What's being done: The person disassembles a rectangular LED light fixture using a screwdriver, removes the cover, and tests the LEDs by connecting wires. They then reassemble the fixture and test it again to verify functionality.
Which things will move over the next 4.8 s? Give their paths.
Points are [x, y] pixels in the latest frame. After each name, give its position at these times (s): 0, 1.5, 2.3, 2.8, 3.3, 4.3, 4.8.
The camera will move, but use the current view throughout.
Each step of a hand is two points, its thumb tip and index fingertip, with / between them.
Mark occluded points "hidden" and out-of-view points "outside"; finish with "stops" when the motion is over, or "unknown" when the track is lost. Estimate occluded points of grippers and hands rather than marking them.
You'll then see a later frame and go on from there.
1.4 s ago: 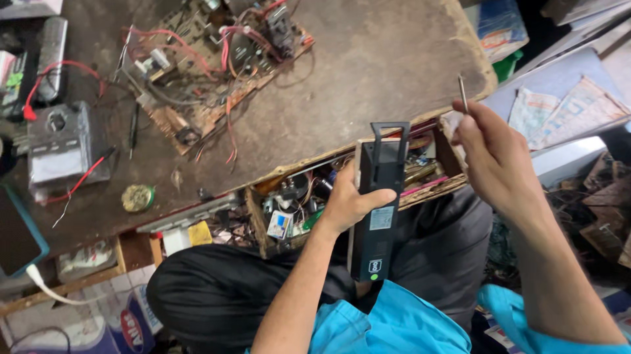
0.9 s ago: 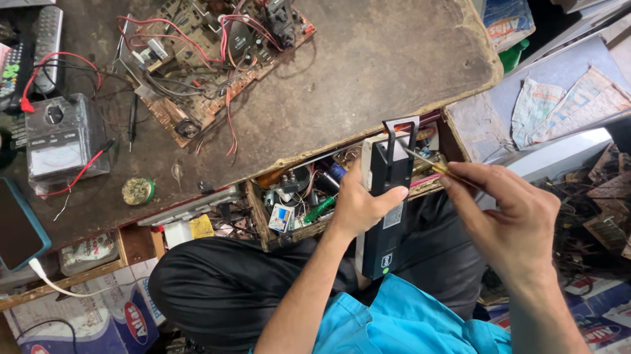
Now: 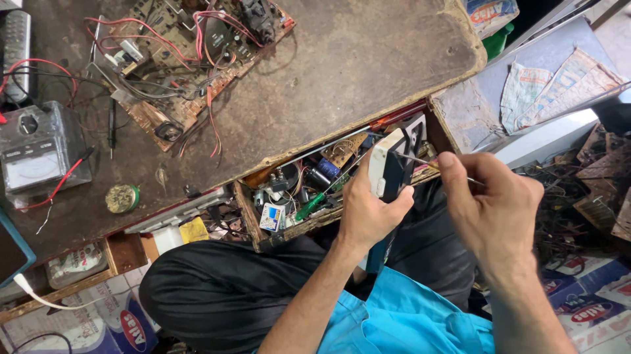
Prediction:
rectangular white and black LED lamp: [387, 197] [378, 208] [380, 208] [382, 207] [382, 204] [398, 195] [399, 192]
yellow-handled screwdriver: [442, 167] [434, 179] [432, 178] [427, 175] [421, 175] [445, 198] [442, 200]
left hand: [410, 188]/[389, 136] [404, 196]/[385, 161] [405, 193]/[387, 153] [404, 193]/[386, 155] [403, 196]/[384, 160] [410, 205]/[383, 158] [410, 205]/[384, 159]
right hand: [445, 158]/[452, 170] [420, 178]/[445, 131] [432, 176]/[437, 148] [421, 180]/[432, 156] [427, 187]/[433, 173] [440, 199]/[449, 193] [440, 202]/[449, 198]

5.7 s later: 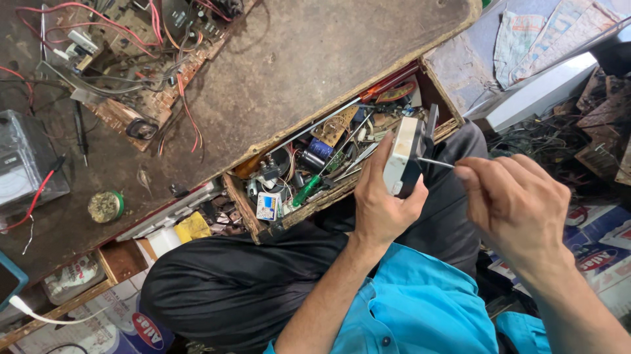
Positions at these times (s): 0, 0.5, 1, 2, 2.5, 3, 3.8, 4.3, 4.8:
rectangular white and black LED lamp: [406, 165] [403, 163] [376, 176] [374, 180] [372, 176] [380, 178] [384, 179] [391, 171] [398, 163]
yellow-handled screwdriver: [457, 167] [446, 172] [463, 157] [444, 152] [441, 140] [437, 137] [478, 137] [440, 166] [442, 163]
left hand: [418, 177]/[385, 133] [416, 178]/[383, 133] [395, 171]/[373, 136] [390, 172]/[374, 137] [388, 174]/[371, 141] [396, 174]/[377, 137] [405, 171]/[380, 136] [411, 169]/[382, 131] [414, 172]/[384, 132]
right hand: [459, 168]/[464, 166] [446, 174]/[455, 172] [471, 171]/[480, 148] [449, 167]/[456, 153] [442, 158]/[451, 138] [439, 161]/[442, 137] [482, 142]/[490, 140] [448, 181]/[455, 163] [451, 175]/[460, 162]

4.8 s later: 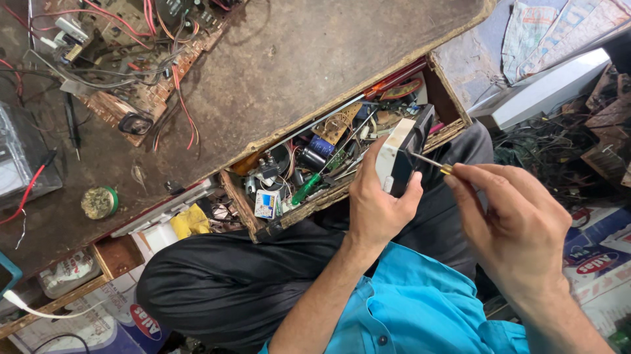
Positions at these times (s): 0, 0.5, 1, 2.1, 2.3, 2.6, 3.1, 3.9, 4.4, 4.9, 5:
rectangular white and black LED lamp: [400, 165] [411, 160] [417, 160] [414, 160] [392, 161] [271, 179] [326, 128] [322, 149] [301, 141] stops
yellow-handled screwdriver: [447, 169] [459, 164] [465, 163] [464, 163] [521, 145] [382, 140] hidden hidden hidden hidden hidden
left hand: [417, 175]/[387, 133] [424, 175]/[393, 134] [426, 176]/[395, 133] [426, 176]/[395, 131] [407, 174]/[378, 130] [258, 154]/[228, 131] [252, 103]/[265, 56] [334, 165]/[287, 120] [310, 163]/[293, 147] [311, 163]/[306, 153] [312, 162]/[306, 154]
right hand: [455, 182]/[465, 169] [462, 170]/[470, 163] [470, 167]/[473, 158] [472, 165]/[476, 166] [507, 150]/[505, 145] [384, 146]/[379, 131] [362, 223]/[351, 142] [386, 114]/[384, 98] [394, 131]/[380, 125] [410, 130]/[400, 130] [406, 138]/[397, 131]

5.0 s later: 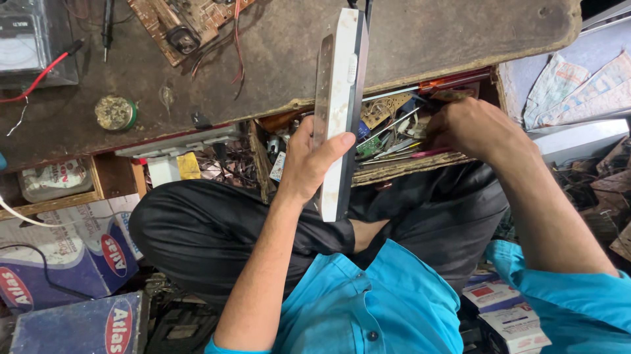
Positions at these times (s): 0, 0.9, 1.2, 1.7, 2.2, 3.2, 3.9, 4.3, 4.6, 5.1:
rectangular white and black LED lamp: [340, 116] [365, 127] [365, 128] [366, 128] [366, 127] [374, 126] [373, 127] [383, 127] stops
small thin metal tool: hidden [427, 89] [414, 81] [406, 79] [407, 78] [420, 85] [420, 86] [429, 101] [428, 98] [424, 99]
left hand: [346, 138]/[337, 130] [373, 152]/[354, 129] [375, 152]/[355, 127] [373, 151]/[355, 130] [374, 150]/[356, 127] [383, 156]/[347, 131] [387, 154]/[349, 128] [395, 154]/[349, 132] stops
right hand: [435, 145]/[427, 136] [438, 104]/[429, 88] [420, 88]/[420, 77] [408, 89]/[410, 73] [381, 115]/[413, 83] [395, 119]/[425, 94] [399, 117]/[423, 87] [433, 110]/[432, 120] [435, 106]/[432, 119] [427, 103]/[430, 118]

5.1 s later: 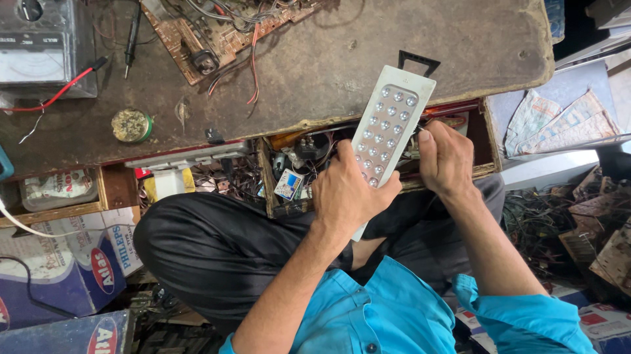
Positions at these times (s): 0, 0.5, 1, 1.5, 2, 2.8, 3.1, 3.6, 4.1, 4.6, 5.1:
rectangular white and black LED lamp: [383, 150] [383, 150] [383, 151] [382, 151] [383, 151] [381, 133] [379, 133] [378, 134] [377, 135] [375, 135] [370, 136]
left hand: [395, 176]/[352, 153] [395, 178]/[352, 149] [396, 178]/[353, 150] [394, 178]/[352, 150] [397, 182]/[352, 144] [403, 169]/[359, 132] [395, 168]/[376, 148] [395, 169]/[373, 146] [403, 177]/[334, 120] [397, 173]/[349, 134] [393, 173]/[351, 137]

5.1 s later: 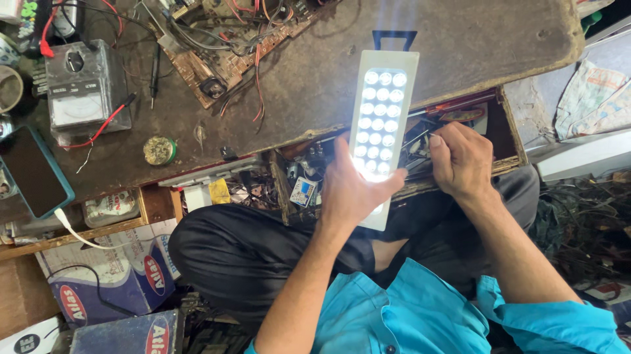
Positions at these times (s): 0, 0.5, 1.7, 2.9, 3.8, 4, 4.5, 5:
small thin metal tool: [429, 135] [410, 125] [405, 125] [410, 117] [441, 107] [423, 102] [405, 93] [405, 90]
left hand: [404, 174]/[360, 140] [386, 182]/[370, 139] [386, 185]/[373, 139] [388, 184]/[373, 135] [384, 174]/[373, 131] stops
right hand: [436, 135]/[435, 143] [414, 129]/[415, 135] [409, 127]/[410, 131] [413, 121]/[424, 131] [448, 114]/[452, 106] [432, 116]/[433, 98] [423, 114]/[411, 98] [418, 109]/[415, 98]

